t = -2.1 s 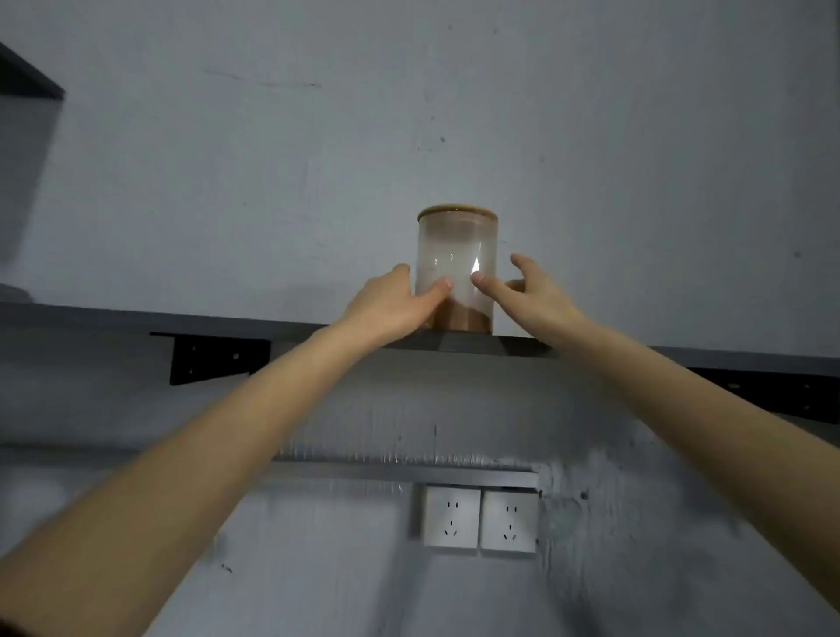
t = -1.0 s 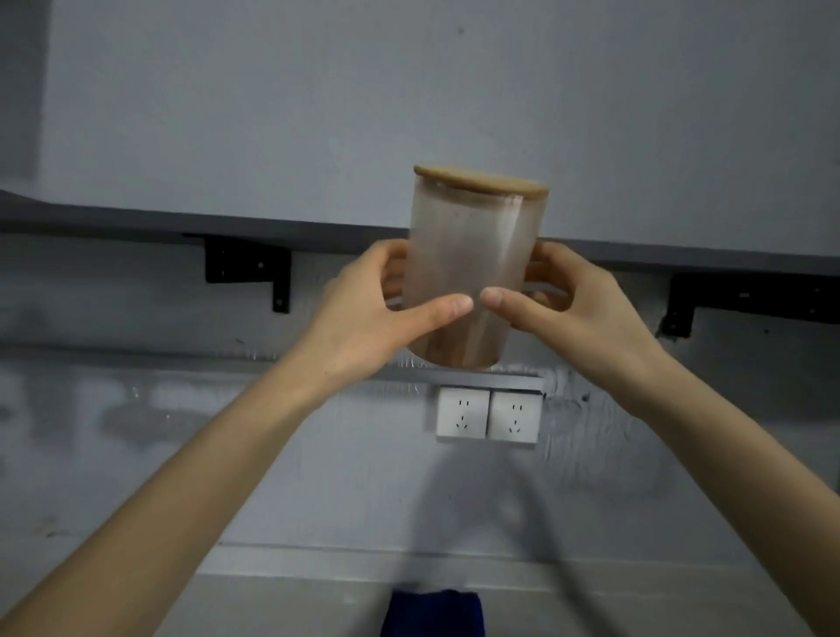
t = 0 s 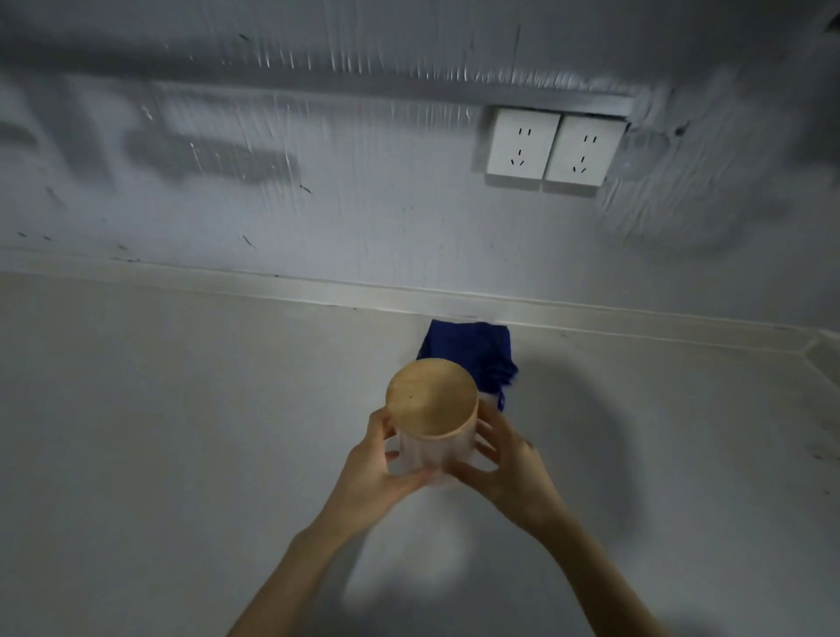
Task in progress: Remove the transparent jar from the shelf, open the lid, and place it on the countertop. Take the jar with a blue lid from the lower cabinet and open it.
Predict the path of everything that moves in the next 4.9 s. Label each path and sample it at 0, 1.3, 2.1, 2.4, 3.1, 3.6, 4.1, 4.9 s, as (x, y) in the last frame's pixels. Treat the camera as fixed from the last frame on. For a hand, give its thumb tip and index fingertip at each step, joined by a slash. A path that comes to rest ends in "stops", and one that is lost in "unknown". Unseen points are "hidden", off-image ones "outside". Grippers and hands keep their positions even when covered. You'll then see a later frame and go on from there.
transparent glass jar: (436, 444) (439, 482) (429, 485) (435, 464) stops
round wooden lid: (432, 397) (435, 428) (435, 433) (473, 401) (530, 494) (529, 497) stops
left hand: (443, 470)/(407, 405) (479, 474)/(433, 408) (448, 505)/(433, 422) (447, 507)/(430, 424) (448, 510)/(423, 422) (448, 512)/(425, 425) (450, 514)/(428, 428) outside/(388, 560)
right hand: (437, 469)/(458, 399) (419, 466)/(427, 401) (434, 472)/(397, 409) (487, 392)/(458, 380) (548, 459)/(540, 473) (548, 474)/(545, 464) (530, 472)/(527, 448) (462, 608)/(471, 540)

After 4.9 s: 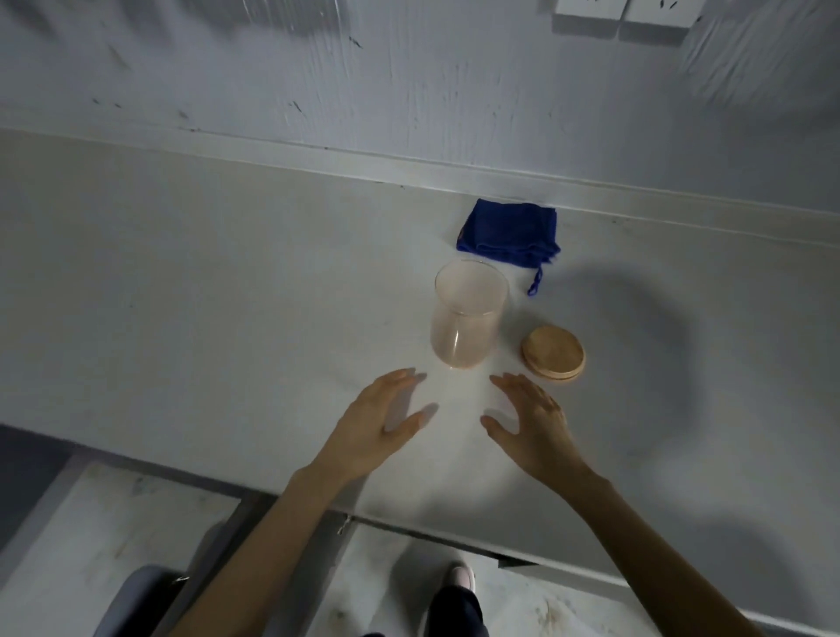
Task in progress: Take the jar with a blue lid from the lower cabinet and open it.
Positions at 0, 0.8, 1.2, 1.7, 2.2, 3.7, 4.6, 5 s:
frosted plastic powder jar: hidden (399, 520) (399, 520) (399, 520) (402, 507) (306, 619) (451, 392) (454, 387)
teal lid with red button: hidden (402, 505) (402, 505) (402, 505) (407, 488) (337, 582) (470, 342) (486, 346)
left hand: (437, 412)/(423, 373) outside/(338, 599) (334, 633)/(347, 611) (399, 542)/(389, 506) (420, 508)/(405, 476) (358, 609)/(357, 521) (457, 410)/(445, 356) (486, 418)/(466, 351)
right hand: (482, 415)/(495, 372) outside/(408, 592) outside/(408, 594) (416, 549)/(424, 512) (398, 498)/(424, 452) (341, 609)/(421, 465) (457, 395)/(486, 305) (460, 393)/(497, 303)

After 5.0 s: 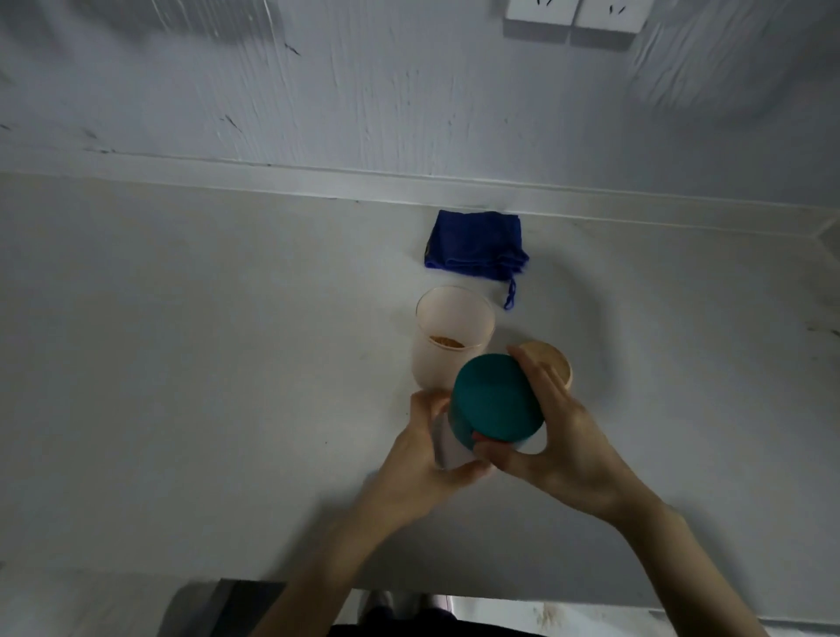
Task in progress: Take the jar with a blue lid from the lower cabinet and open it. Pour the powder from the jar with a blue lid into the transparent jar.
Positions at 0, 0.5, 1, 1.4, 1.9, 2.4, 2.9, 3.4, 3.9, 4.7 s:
frosted plastic powder jar: (462, 444) (463, 453) (460, 446) (460, 442) (456, 435) (449, 446) (443, 439) (443, 465) (450, 435) (443, 427)
teal lid with red button: (497, 399) (488, 400) (488, 400) (486, 396) (482, 388) (468, 399) (465, 388) (461, 414) (526, 346) (538, 423)
left hand: (492, 463)/(463, 392) (523, 459)/(483, 392) (521, 459)/(483, 391) (512, 450)/(477, 389) (512, 449)/(478, 372) (482, 421)/(479, 409) (475, 408)/(463, 369) (474, 487)/(467, 407) (466, 475)/(457, 398) (463, 476)/(448, 392)
right hand: (468, 448)/(495, 340) (457, 434)/(505, 349) (449, 430)/(506, 337) (453, 427)/(505, 344) (456, 414)/(501, 338) (454, 434)/(458, 343) (440, 423)/(452, 330) (443, 453)/(451, 355) (539, 371)/(522, 273) (516, 453)/(512, 368)

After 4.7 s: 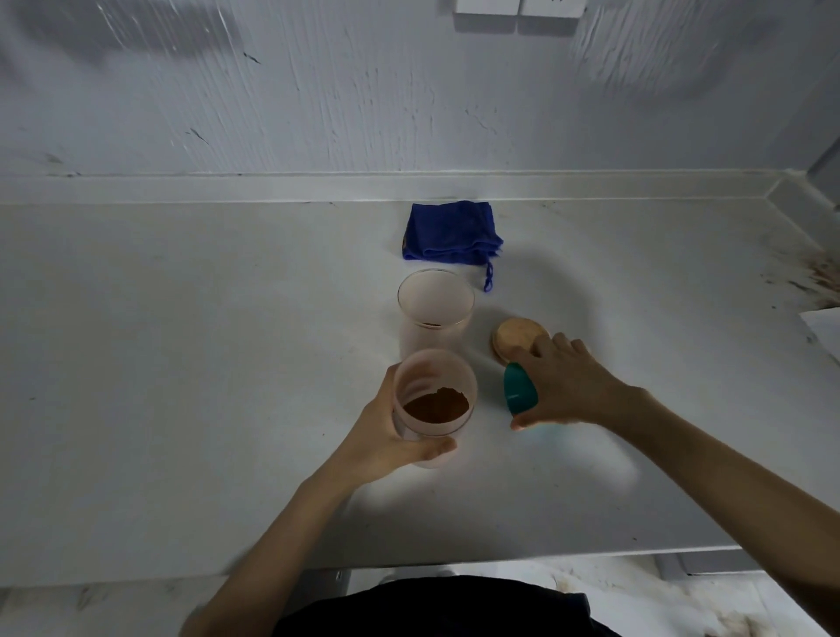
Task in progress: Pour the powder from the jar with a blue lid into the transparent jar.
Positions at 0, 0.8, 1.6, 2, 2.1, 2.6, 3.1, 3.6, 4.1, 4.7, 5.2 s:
transparent glass jar: (434, 313) (434, 313) (434, 313) (434, 313) (427, 302) (424, 295) (423, 299) (420, 300) (424, 301) stops
frosted plastic powder jar: (433, 402) (434, 401) (447, 377) (513, 257) (501, 246) (497, 263) (494, 256) (486, 256) (488, 248) (492, 246) (496, 252)
left hand: (456, 444)/(435, 369) (448, 445)/(429, 370) (406, 385)/(409, 351) (433, 342)/(394, 273) (446, 337)/(398, 262) (456, 336)/(418, 267) stops
right hand: (506, 421)/(495, 343) (460, 425)/(462, 344) (437, 431)/(446, 335) (497, 313)/(514, 214) (496, 303)/(505, 204) (516, 311)/(481, 226) (520, 289)/(472, 220) (509, 278)/(455, 226) stops

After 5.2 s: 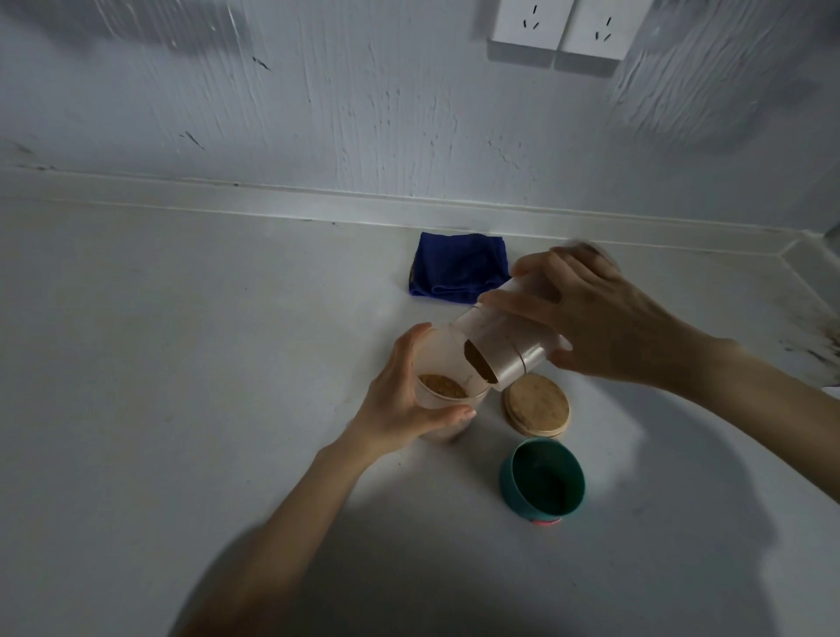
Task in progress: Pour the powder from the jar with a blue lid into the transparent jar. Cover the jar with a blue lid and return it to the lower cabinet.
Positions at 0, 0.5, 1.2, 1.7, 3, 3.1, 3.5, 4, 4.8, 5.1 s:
transparent glass jar: (450, 378) (452, 380) (448, 380) (445, 382) (454, 387) (454, 404) stops
frosted plastic powder jar: (528, 318) (532, 315) (534, 312) (530, 316) (516, 315) (538, 306) (534, 430) (434, 498) stops
teal lid with red button: (542, 481) (542, 481) (542, 481) (542, 481) (542, 481) (542, 481) (542, 481) (542, 481) (528, 486) (525, 489)
left hand: (476, 409)/(434, 320) (472, 409)/(433, 320) (470, 406)/(432, 320) (473, 408)/(433, 322) (472, 405)/(433, 317) (466, 388)/(418, 305) (429, 423)/(421, 379) (462, 558)/(436, 462) (449, 559)/(429, 462) (449, 556)/(428, 466)
right hand: (544, 343)/(490, 288) (549, 340)/(493, 289) (551, 338)/(494, 290) (551, 335)/(492, 291) (526, 368)/(524, 269) (529, 364)/(550, 263) (504, 488)/(541, 378) (400, 563)/(439, 450) (522, 524)/(486, 445) (525, 514)/(488, 447)

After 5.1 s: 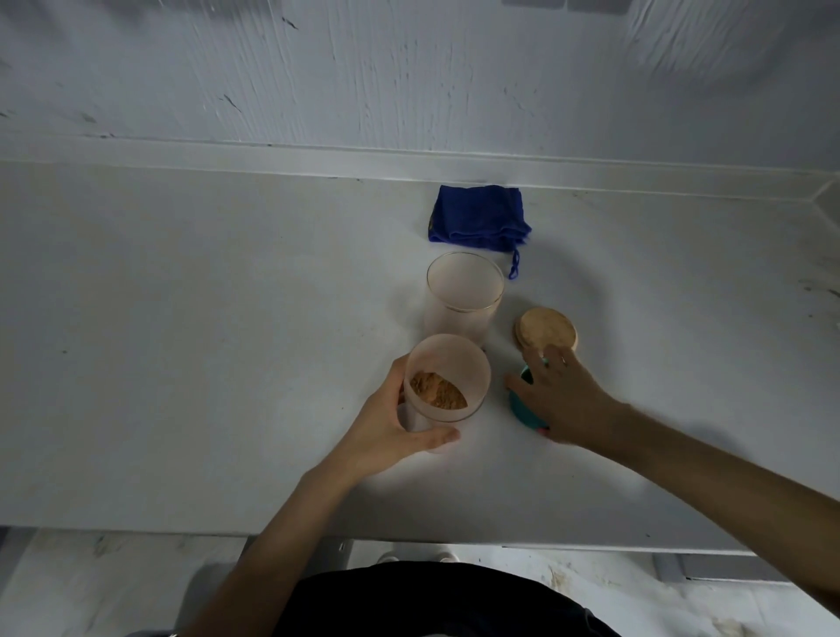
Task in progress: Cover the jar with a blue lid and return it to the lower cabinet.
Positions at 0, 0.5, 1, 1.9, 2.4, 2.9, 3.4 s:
frosted plastic powder jar: (445, 387) (445, 390) (441, 403) (439, 406) (435, 411) (427, 418) (423, 417)
teal lid with red button: (530, 398) (531, 325) (467, 340) (467, 343) (460, 350) (450, 360) (448, 361)
right hand: (530, 420)/(498, 364) (501, 341)/(500, 267) (459, 360)/(481, 305) (460, 367)/(447, 316) (454, 378)/(437, 330) (440, 393)/(425, 346) (437, 393)/(428, 346)

